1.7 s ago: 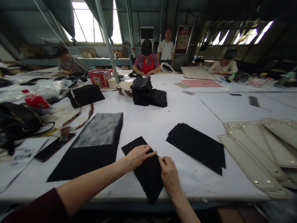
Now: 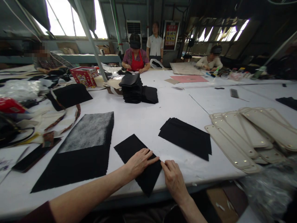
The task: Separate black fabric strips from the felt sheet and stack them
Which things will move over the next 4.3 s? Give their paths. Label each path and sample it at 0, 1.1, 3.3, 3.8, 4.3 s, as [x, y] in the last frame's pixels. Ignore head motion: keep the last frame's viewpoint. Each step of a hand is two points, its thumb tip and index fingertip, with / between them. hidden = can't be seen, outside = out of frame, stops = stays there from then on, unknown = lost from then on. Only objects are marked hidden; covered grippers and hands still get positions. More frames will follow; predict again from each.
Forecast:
black fabric strip: [140, 164] [140, 164] [186, 138] stops
black fabric strip: [75, 166] [75, 166] [59, 161] outside [139, 169]
left hand: [149, 163]/[160, 158] [147, 163]/[157, 156] [56, 160]/[60, 159] outside/[5, 168] [134, 160]/[137, 153]
right hand: [165, 169]/[160, 162] [167, 170]/[160, 159] [101, 158]/[96, 160] [102, 152]/[101, 153] [139, 147]/[142, 151]

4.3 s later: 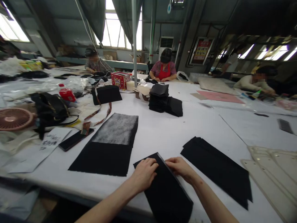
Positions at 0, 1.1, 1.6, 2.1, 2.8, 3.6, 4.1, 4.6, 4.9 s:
black fabric strip: [163, 189] [155, 177] [154, 175] [154, 175] [160, 183] [162, 184] [164, 184] [166, 186] [167, 186]
left hand: [156, 175]/[161, 168] [151, 159]/[158, 152] [151, 159]/[157, 152] [152, 158]/[155, 147] [153, 163]/[159, 156] [156, 161]/[164, 155] [159, 165]/[168, 161] [163, 169]/[173, 166] [164, 172]/[175, 170]
right hand: [164, 162]/[164, 167] [162, 165]/[156, 157] [161, 165]/[156, 157] [161, 165]/[156, 157] [165, 169]/[161, 161] [169, 167]/[164, 160] [174, 174]/[168, 166] [180, 181]/[173, 172] [183, 184]/[176, 176]

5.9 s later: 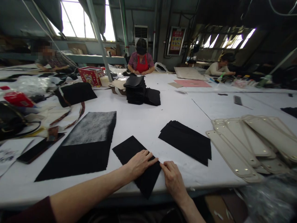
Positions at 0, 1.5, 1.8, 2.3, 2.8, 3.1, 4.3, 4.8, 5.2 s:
black fabric strip: [139, 165] [169, 153] [173, 135] [173, 138] stops
black fabric strip: [77, 160] [77, 160] [77, 160] [79, 161] [93, 162] [103, 162] [141, 166] stops
left hand: [149, 164]/[159, 160] [130, 149]/[130, 144] [96, 155]/[96, 150] [86, 151]/[87, 153] unknown
right hand: [165, 170]/[159, 165] [173, 144]/[169, 147] [175, 130]/[175, 128] [104, 155]/[98, 153] [100, 153]/[98, 156] [118, 137]/[116, 149] [141, 153]/[134, 146] stops

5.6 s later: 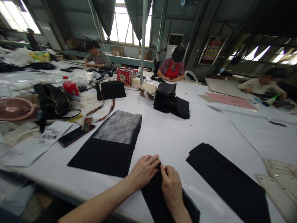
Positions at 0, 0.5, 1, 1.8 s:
left hand: [157, 170]/[161, 162] [158, 169]/[162, 162] [157, 166]/[164, 160] [161, 171]/[171, 167]
right hand: [165, 174]/[160, 164] [168, 171]/[163, 164] [170, 170]/[165, 162] [177, 179]/[172, 170]

